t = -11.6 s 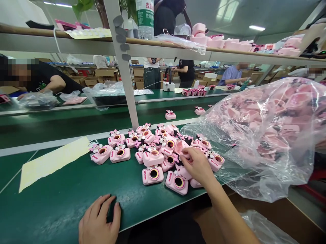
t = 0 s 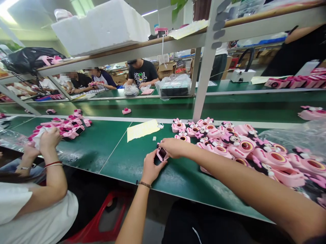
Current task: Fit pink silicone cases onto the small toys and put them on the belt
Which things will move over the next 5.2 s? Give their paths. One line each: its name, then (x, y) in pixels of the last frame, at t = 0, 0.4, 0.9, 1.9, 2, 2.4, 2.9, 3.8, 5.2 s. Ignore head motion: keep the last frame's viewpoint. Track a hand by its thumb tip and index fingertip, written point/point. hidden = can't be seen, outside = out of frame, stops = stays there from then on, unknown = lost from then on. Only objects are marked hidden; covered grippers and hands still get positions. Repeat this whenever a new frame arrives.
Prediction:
pink silicone case with mouse ears: (161, 155) (166, 152) (166, 165) (186, 164) (189, 161) (177, 108) (183, 111) (196, 113) (196, 113)
small pink toy camera: (162, 155) (168, 155) (167, 170) (185, 166) (188, 163) (176, 109) (182, 113) hidden hidden
pink silicone case with mouse ears: (182, 138) (182, 138) (182, 138) (182, 138) (182, 138) (182, 138) (182, 138) (168, 155) (158, 159)
small pink toy camera: (126, 111) (126, 111) (126, 111) (126, 111) (126, 111) (126, 111) (126, 111) (126, 111) (139, 108)
left hand: (166, 161)/(160, 150) (166, 163)/(162, 151) (174, 179)/(161, 160) (189, 173)/(179, 152) (189, 170)/(180, 151) (153, 163)/(148, 157) (151, 163)/(149, 160) (161, 168)/(151, 154) unknown
right hand: (170, 157)/(163, 152) (170, 152)/(165, 138) (171, 173)/(173, 165) (197, 160)/(185, 157) (197, 155)/(183, 155) (174, 104)/(176, 107) (177, 112)/(188, 108) (175, 162)/(167, 146) (141, 113)/(137, 107)

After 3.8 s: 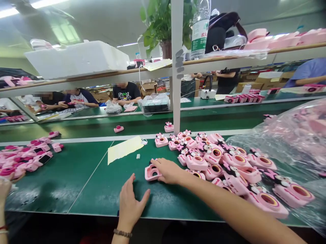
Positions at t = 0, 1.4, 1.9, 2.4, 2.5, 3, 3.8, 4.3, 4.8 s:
pink silicone case with mouse ears: (153, 173) (144, 179) (144, 179) (144, 179) (144, 179) (171, 186) (170, 189) (163, 185) (170, 189)
small pink toy camera: (119, 129) (122, 124) (122, 125) (139, 129) (146, 135) (174, 191) (170, 191) (162, 188) (175, 199)
right hand: (159, 180)/(151, 163) (124, 131)/(119, 125) (122, 132)/(119, 128) (142, 137)/(139, 129) (151, 144)/(146, 136) (178, 201)/(173, 178) (172, 198)/(169, 184) (168, 197)/(163, 178) (178, 200)/(178, 189)

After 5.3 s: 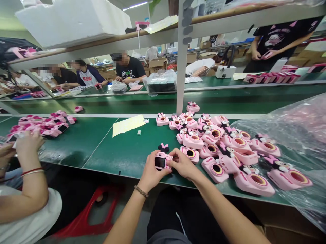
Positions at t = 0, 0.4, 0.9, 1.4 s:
pink silicone case with mouse ears: (164, 159) (163, 162) (166, 161) (179, 171)
small pink toy camera: (163, 161) (162, 165) (164, 164) (176, 170)
left hand: (169, 170)/(160, 153) (162, 171)/(160, 155) (165, 172)/(161, 156) (176, 181)/(178, 158)
right hand: (166, 162)/(170, 159) (166, 164)/(170, 160) (173, 159)/(173, 156) (187, 160)/(170, 161)

